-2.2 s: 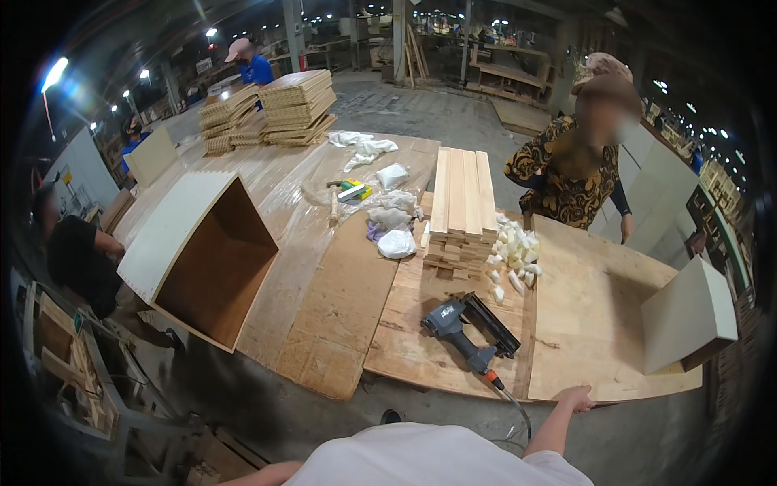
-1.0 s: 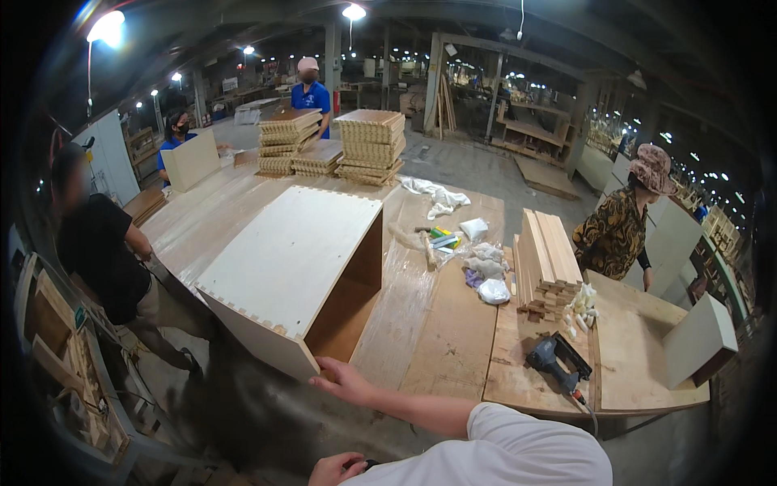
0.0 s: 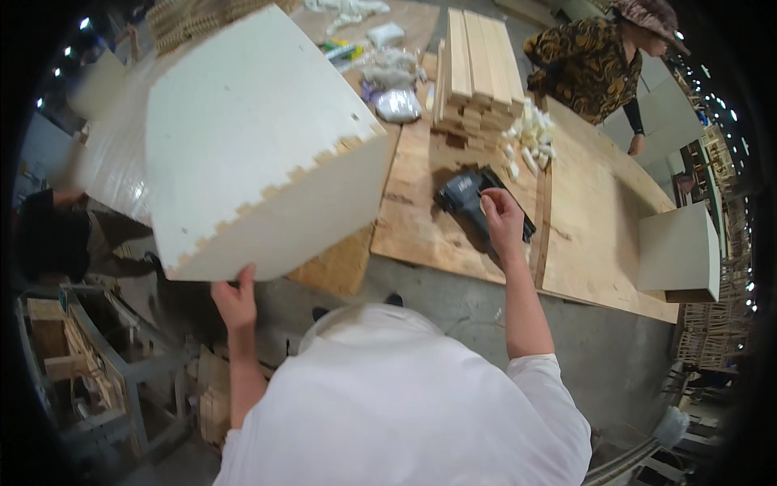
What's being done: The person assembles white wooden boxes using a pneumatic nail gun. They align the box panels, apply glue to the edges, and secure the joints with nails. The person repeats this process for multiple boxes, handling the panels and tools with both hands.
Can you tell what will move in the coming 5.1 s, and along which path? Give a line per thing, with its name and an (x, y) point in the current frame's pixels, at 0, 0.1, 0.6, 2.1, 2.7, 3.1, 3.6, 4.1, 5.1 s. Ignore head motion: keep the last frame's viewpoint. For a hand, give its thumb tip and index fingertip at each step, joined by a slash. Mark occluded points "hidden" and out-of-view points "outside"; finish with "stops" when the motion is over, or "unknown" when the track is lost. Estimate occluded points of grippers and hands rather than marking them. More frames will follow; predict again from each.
large white wooden drawer box: (261, 152) (262, 159) (254, 161) (196, 177) (169, 202) (153, 216) (131, 243) (131, 243) (198, 171)
dark pneumatic nail gun: (480, 207) (480, 207) (483, 203) (423, 108) (293, 164) (184, 215) (139, 255) (115, 297) (384, 270)
left hand: (246, 265)/(231, 256) (244, 262)/(231, 255) (255, 272)/(232, 260) (269, 277)/(251, 282) (269, 277)/(250, 282) (268, 278)/(252, 278) (256, 296)/(247, 298) (251, 304)/(243, 307) (128, 183)/(134, 168)
right hand: (480, 199)/(480, 193) (481, 214)/(488, 198) (476, 223)/(485, 188) (440, 71)/(452, 79) (316, 134)/(350, 127) (199, 202)/(255, 171) (137, 248)/(194, 193) (122, 313)/(160, 259) (385, 299)/(387, 278)

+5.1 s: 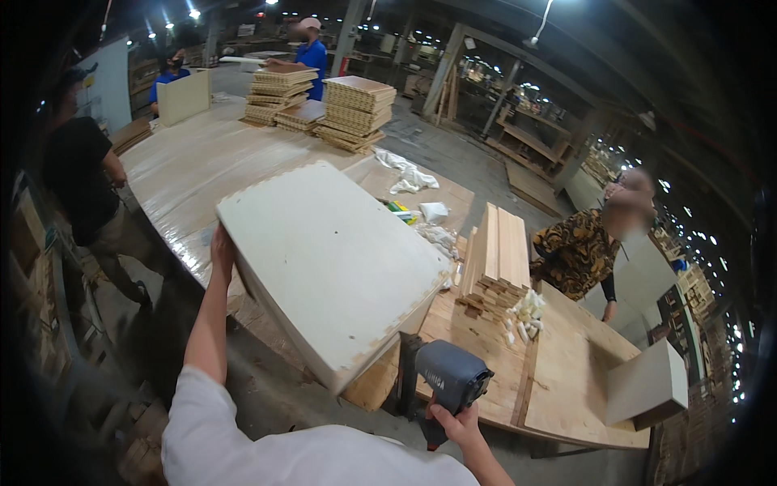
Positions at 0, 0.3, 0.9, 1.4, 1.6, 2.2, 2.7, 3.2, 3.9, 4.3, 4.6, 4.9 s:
large white wooden drawer box: (328, 267) (315, 271) (373, 276) (364, 286) (366, 285) (357, 282) (332, 284) (332, 284) (332, 284) (359, 279) (413, 291) (469, 293)
dark pneumatic nail gun: (439, 383) (450, 283) (536, 303) (526, 318) (523, 319) (479, 306) (447, 300) (401, 294) (374, 287) (541, 357) (496, 393) (488, 387)
left hand: (222, 223)/(231, 215) (218, 356)/(207, 344) (412, 367)/(413, 360) (308, 345)/(284, 330) (310, 343)/(291, 328) (312, 342)/(293, 329) (303, 348)/(284, 332) (286, 360)/(268, 345) (287, 372)/(270, 357) (321, 356)/(318, 345) (335, 378)/(330, 368) (323, 324)/(325, 323)
right hand: (432, 404)/(436, 391) (441, 296)/(445, 284) (555, 303)/(544, 287) (539, 315)/(528, 302) (534, 320)/(525, 307) (493, 315)/(486, 302) (457, 313)/(454, 298) (412, 308)/(408, 298) (388, 297)/(389, 283) (548, 364)/(546, 343) (495, 388)/(500, 383) (487, 382)/(491, 380)

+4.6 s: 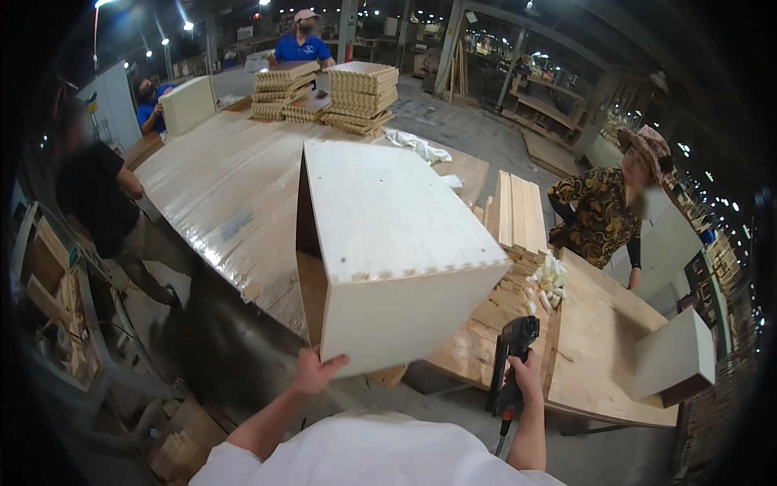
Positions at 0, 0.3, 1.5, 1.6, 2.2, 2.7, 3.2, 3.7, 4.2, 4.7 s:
large white wooden drawer box: (395, 253) (440, 245) (324, 195) (336, 201) (346, 247) (338, 241) (327, 239) (323, 242) stops
dark pneumatic nail gun: (512, 362) (504, 356) (506, 353) (504, 354) (511, 345) (510, 233) (486, 226) (447, 228) (426, 236) (413, 234)
left hand: (345, 354)/(340, 345) (321, 297)/(325, 297) (308, 264)/(302, 256) (308, 265)/(301, 254) (276, 217)/(291, 220) (275, 209)/(300, 209) stops
right hand: (510, 356)/(516, 351) (503, 351)/(507, 349) (499, 350)/(507, 345) (499, 349)/(506, 346) (514, 342)/(518, 337) (519, 222)/(511, 216) (481, 213)/(483, 214) (450, 218)/(452, 217) (425, 233)/(433, 233) (411, 238)/(418, 235)

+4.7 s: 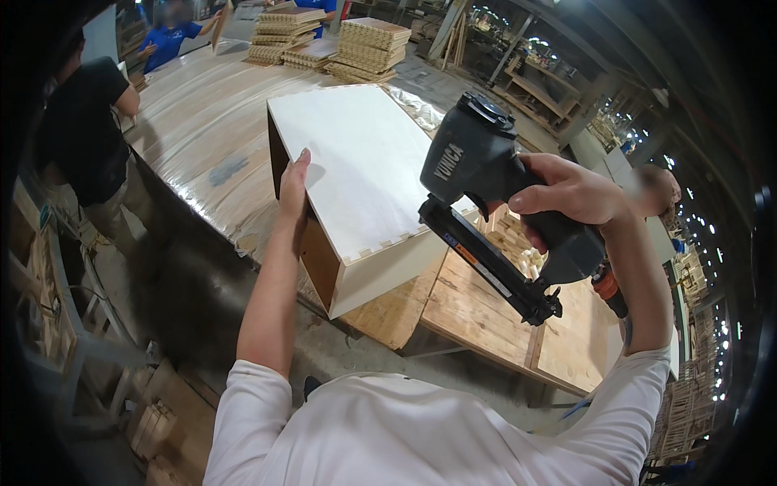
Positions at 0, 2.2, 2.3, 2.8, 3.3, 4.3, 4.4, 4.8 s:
large white wooden drawer box: (362, 192) (369, 217) (366, 205) (358, 170) (330, 172) (343, 192) stops
dark pneumatic nail gun: (499, 197) (514, 317) (516, 318) (509, 316) (505, 313) (558, 257) (563, 230) (541, 187)
left hand: (298, 150)/(317, 151) (325, 259)/(337, 227) (338, 240)/(349, 209) (471, 189)/(477, 190) (188, 137)/(200, 140) (343, 307)/(321, 294) (342, 307)/(328, 305) (347, 303)/(330, 310)
right hand: (506, 201)/(496, 197) (507, 320)/(510, 314) (509, 320)/(511, 314) (500, 315)/(505, 308) (499, 310)/(506, 303) (563, 256)/(556, 243) (576, 228)/(565, 216) (538, 170)/(533, 167)

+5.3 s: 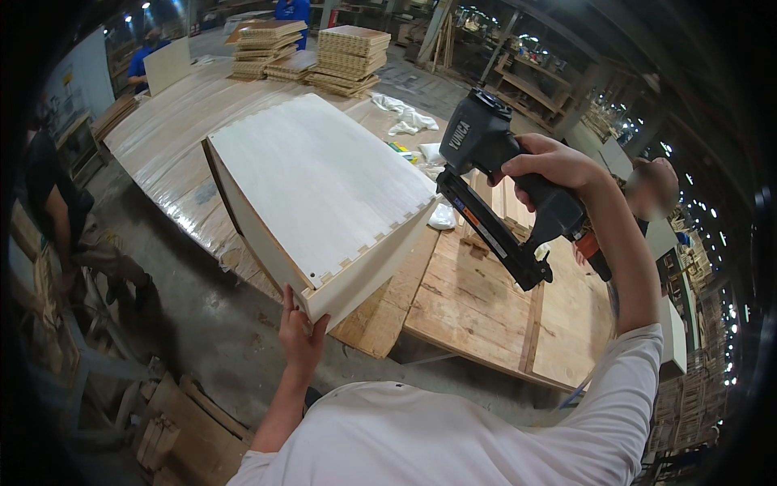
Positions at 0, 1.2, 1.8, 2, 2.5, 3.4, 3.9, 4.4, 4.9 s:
large white wooden drawer box: (319, 207) (300, 207) (321, 201) (327, 201) (316, 204) (301, 212) (306, 223) (315, 206) (337, 207)
dark pneumatic nail gun: (503, 182) (404, 221) (530, 260) (525, 306) (507, 318) (499, 319) stops
white plastic glue bag: (441, 216) (441, 216) (441, 216) (441, 216) (441, 216) (441, 216) (441, 216) (421, 219) (459, 204)
left hand: (325, 313)/(305, 322) (326, 313)/(310, 319) (326, 315)/(309, 321) (306, 319)/(298, 321) (237, 259)/(238, 262) (212, 200)/(219, 196) (190, 203)/(177, 210) (217, 225)/(211, 225) (239, 276)/(234, 279)
right hand: (504, 168)/(501, 164) (433, 239)/(421, 227) (550, 259)/(534, 246) (529, 302)/(525, 297) (493, 323)/(507, 307) (392, 258)/(396, 246) (388, 232)/(380, 245) (421, 219)/(432, 223) (477, 211)/(471, 203)

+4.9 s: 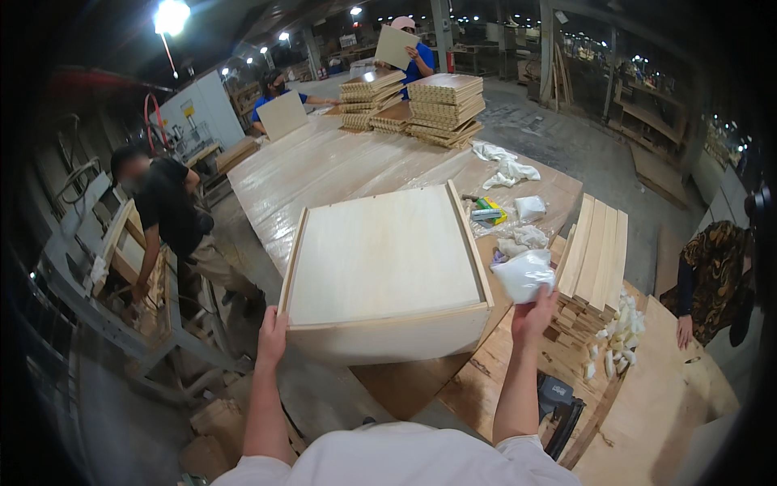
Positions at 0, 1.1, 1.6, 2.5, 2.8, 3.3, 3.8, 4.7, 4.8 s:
large white wooden drawer box: (382, 270) (330, 267) (329, 267) (374, 277) (378, 277) (381, 272) stops
white plastic glue bag: (524, 276) (302, 305) (324, 308) (514, 298) (516, 298) (528, 310) (513, 273) stops
light wooden slat: hidden hidden hidden hidden hidden (597, 253) (597, 253) (606, 244) (607, 241)
left hand: (282, 314)/(282, 315) (287, 316)/(297, 295) (283, 316)/(295, 295) (279, 315)/(294, 296) (279, 314)/(293, 295) (258, 308)/(276, 291) (251, 304)/(268, 289) (264, 300)/(275, 291) (265, 300)/(270, 292)
right hand: (545, 285)/(544, 274) (297, 305)/(307, 289) (318, 307)/(327, 296) (500, 284)/(517, 273) (500, 283)/(519, 276) (540, 301)/(531, 294) (517, 279)/(520, 276) (599, 261)/(608, 258) (604, 253)/(611, 253)

